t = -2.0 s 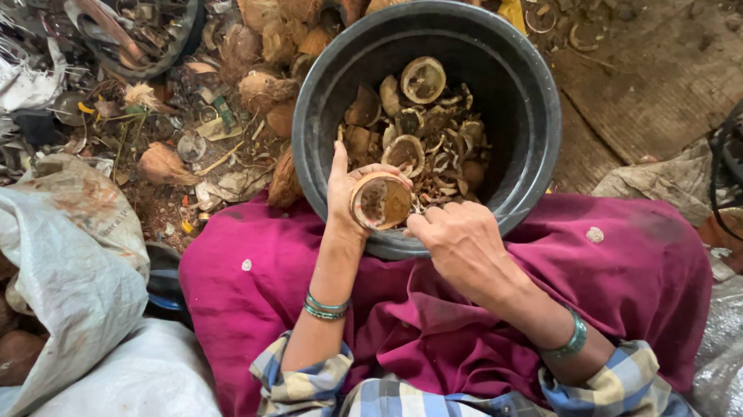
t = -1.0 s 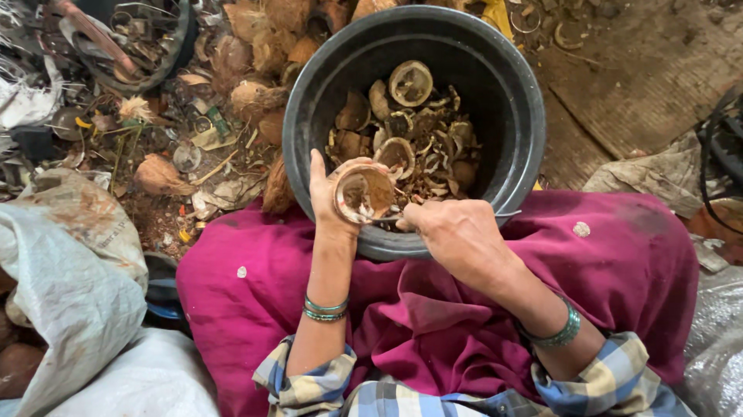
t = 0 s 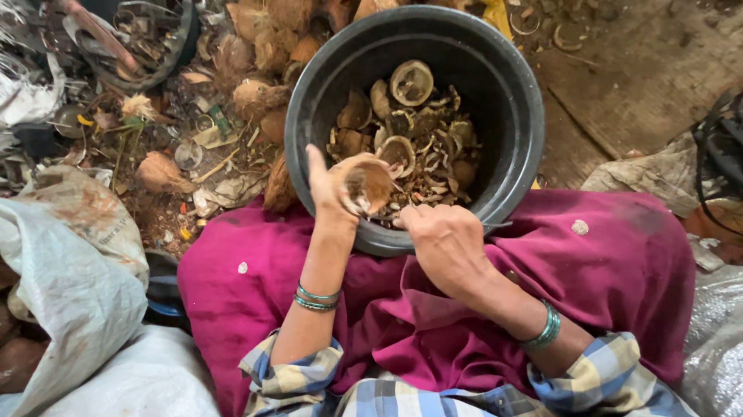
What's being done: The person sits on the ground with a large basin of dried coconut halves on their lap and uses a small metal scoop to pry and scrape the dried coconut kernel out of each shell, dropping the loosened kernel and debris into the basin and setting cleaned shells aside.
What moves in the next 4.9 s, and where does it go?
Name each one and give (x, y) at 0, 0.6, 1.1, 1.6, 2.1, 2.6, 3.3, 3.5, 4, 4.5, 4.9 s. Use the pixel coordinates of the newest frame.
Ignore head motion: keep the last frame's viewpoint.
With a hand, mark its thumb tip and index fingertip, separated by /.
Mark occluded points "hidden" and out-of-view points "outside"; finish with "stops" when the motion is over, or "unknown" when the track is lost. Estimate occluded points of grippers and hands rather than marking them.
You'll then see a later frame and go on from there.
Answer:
small metal scoop: (392, 218) (396, 215) (411, 195) (391, 222) (387, 238) (375, 244) (369, 230) (380, 227) (388, 227) (372, 232) (391, 238)
bare coconut shell half: (363, 185) (364, 192) (363, 181) (357, 198) (356, 209) (363, 219) (349, 197) (357, 199) (366, 201) (350, 203) (366, 212)
pale dried coconut kernel: (366, 188) (366, 193) (361, 182) (357, 198) (356, 209) (363, 220) (349, 197) (357, 199) (366, 201) (350, 203) (364, 212)
left hand: (307, 148)/(368, 158) (304, 149)/(364, 162) (323, 147)/(360, 139) (322, 169)/(359, 161) (335, 180)/(361, 176) (339, 158)/(379, 189) (287, 165)/(345, 163) (313, 159)/(359, 157) (339, 173)/(370, 166) (313, 171)/(353, 168) (353, 178)/(387, 181)
right hand: (412, 225)/(409, 223) (407, 217)/(406, 216) (422, 208)/(422, 200) (410, 235)/(398, 223) (408, 253)/(403, 243) (395, 255)/(390, 242) (384, 236)/(380, 234) (403, 232)/(395, 228) (397, 232)/(403, 231) (381, 234)/(390, 236) (404, 240)/(415, 237)

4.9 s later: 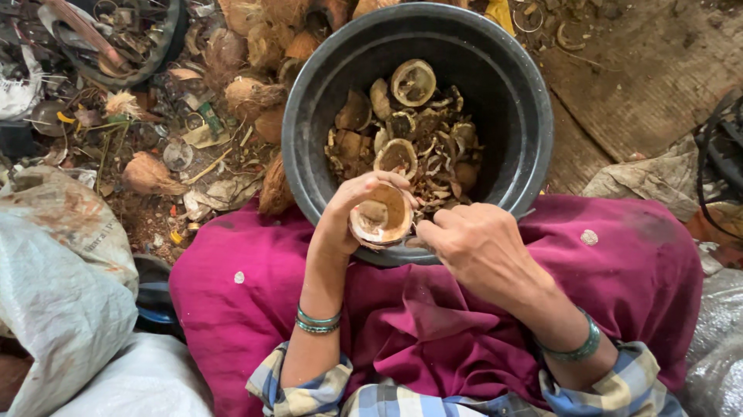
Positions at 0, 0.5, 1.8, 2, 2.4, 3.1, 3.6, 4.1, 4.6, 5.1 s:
small metal scoop: (409, 242) (393, 243) (423, 224) (408, 230) (405, 225) (412, 241) (396, 267) (389, 258) (399, 248) (386, 247)
bare coconut shell half: (381, 215) (361, 219) (392, 235) (374, 211) (378, 209) (372, 229) (372, 235) (371, 222) (376, 219) (365, 220)
pale dried coconut kernel: (378, 215) (360, 219) (391, 235) (371, 211) (376, 210) (371, 229) (371, 235) (368, 222) (375, 220) (363, 221)
left hand: (366, 180)/(400, 182) (335, 197)/(376, 185) (388, 204)/(413, 209) (345, 177)/(386, 176) (348, 184)/(379, 173) (323, 203)/(389, 201) (330, 208)/(392, 205) (339, 197)/(380, 189) (353, 184)/(381, 185) (348, 192)/(375, 191)
right hand: (422, 244)/(434, 241) (403, 246)/(422, 244) (421, 240)/(440, 230) (413, 241)/(436, 239) (409, 230)/(422, 235) (427, 265)/(434, 261) (419, 276)/(423, 275) (411, 264)/(416, 264) (425, 255)/(424, 250) (392, 253)/(413, 253)

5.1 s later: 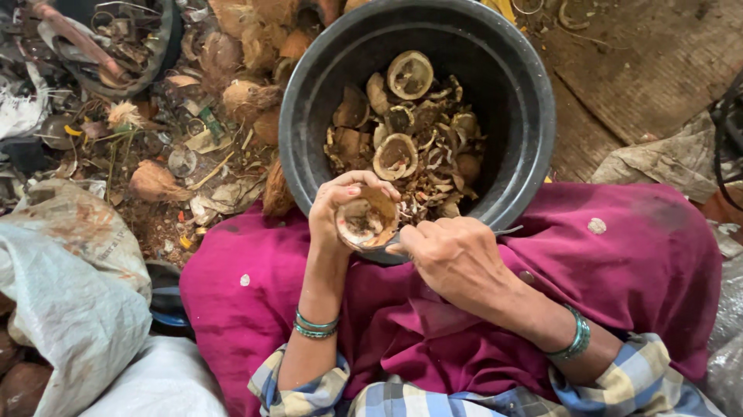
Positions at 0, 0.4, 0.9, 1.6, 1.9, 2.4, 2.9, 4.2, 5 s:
small metal scoop: (389, 244) (398, 211) (440, 173) (444, 158) (450, 139) (447, 146) (445, 128) (455, 125) (464, 134)
bare coconut shell half: (367, 218) (359, 201) (383, 209) hidden hidden hidden hidden hidden hidden
pale dried coconut kernel: (365, 219) (364, 176) (387, 184) hidden hidden hidden hidden hidden hidden
fibrous coconut shell with husk tuft: (244, 100) (244, 100) (244, 100) (244, 100) (244, 100) (244, 100) (244, 100) (244, 100) (237, 65)
left hand: (348, 190)/(376, 188) (327, 172)/(354, 164) (361, 162)/(374, 143) (373, 166)/(366, 160) (291, 173)/(285, 163) outside outside outside (308, 73)/(280, 41)
right hand: (395, 250)/(416, 249) (414, 217)/(426, 222) (443, 178)/(466, 188) (456, 165)/(480, 177) (465, 147)/(482, 142) (458, 155)/(477, 147) (450, 136)/(461, 124) (466, 135)/(480, 128) (470, 144)/(485, 138)

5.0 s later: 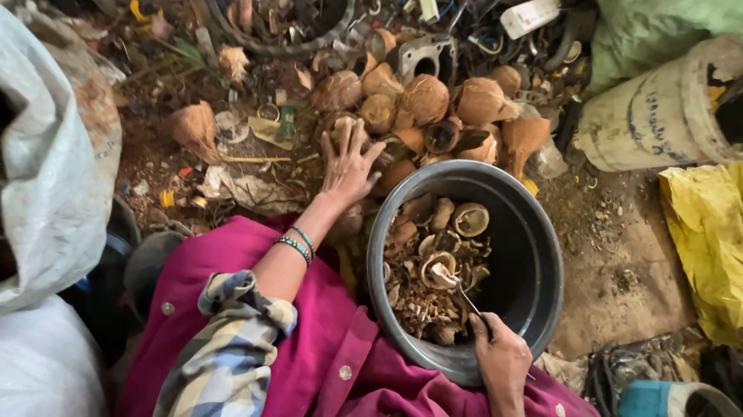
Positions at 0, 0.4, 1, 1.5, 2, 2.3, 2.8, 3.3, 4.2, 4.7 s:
fibrous coconut shell with husk tuft: (346, 130) (338, 137) (318, 145) (379, 132) (387, 184) (387, 184) (387, 184) (387, 184) (387, 184) (393, 179)
left hand: (382, 174)/(384, 140) (317, 105)/(325, 113) (280, 110)/(307, 108) (324, 123)/(337, 123) (381, 170)/(374, 139) (386, 165)/(383, 149) (341, 123)/(338, 113) (364, 151)/(360, 138) (94, 62)/(82, 43) (408, 196)/(412, 144)

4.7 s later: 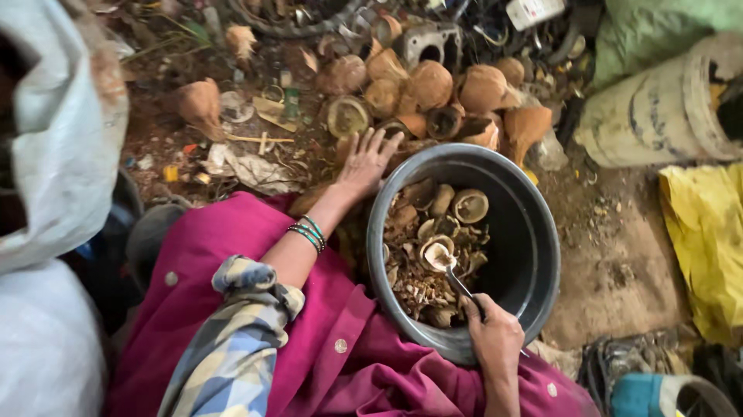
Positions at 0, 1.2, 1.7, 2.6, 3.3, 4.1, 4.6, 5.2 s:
small metal scoop: (461, 287) (469, 293) (469, 302) (431, 327) (428, 323) (447, 292) (430, 327) (433, 319)
fibrous coconut shell with husk tuft: (388, 158) (405, 234) (450, 278) (413, 268) (417, 284) (401, 253) (402, 266) (407, 272)
left hand: (402, 177)/(407, 124) (377, 199)/(414, 193) (430, 240)/(452, 245) (392, 228)/(413, 225) (408, 243)/(417, 243) (384, 212)/(391, 213) (383, 214)/(404, 231) (410, 222)/(425, 245)
right hand: (465, 298)/(474, 299) (476, 306)/(474, 304) (475, 309)/(474, 304) (436, 343)/(441, 329) (438, 340)/(431, 328) (453, 305)/(453, 306) (446, 349)/(445, 330) (443, 337)/(440, 336)

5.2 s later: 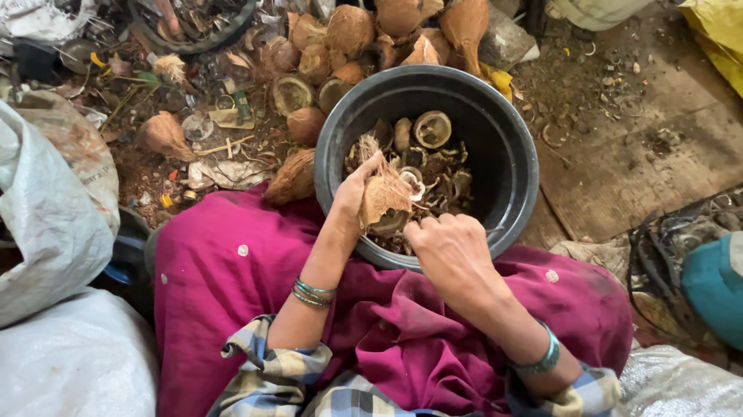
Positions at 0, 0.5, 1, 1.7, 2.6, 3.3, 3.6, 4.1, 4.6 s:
small metal scoop: (409, 229) (412, 225) (415, 221) (396, 237) (395, 240) (407, 235) (401, 247) (402, 230) (404, 215)
fibrous coconut shell with husk tuft: (384, 199) (368, 182) (364, 185) (365, 206) (374, 207) (368, 205) (378, 211) (372, 200) (371, 184)
left hand: (375, 153)/(399, 170) (348, 149)/(367, 156) (339, 152)/(372, 153) (352, 158)/(375, 166) (362, 158)/(383, 173) (350, 160)/(374, 168) (359, 165)/(385, 174) (348, 156)/(355, 152) (345, 154)/(367, 152)
right hand: (422, 243)/(421, 243) (413, 233)/(412, 230) (438, 233)/(430, 220) (425, 246)/(414, 235) (426, 251)/(414, 245) (433, 246)/(428, 240) (422, 255)/(419, 254) (399, 246)/(399, 246) (419, 225)/(416, 218)

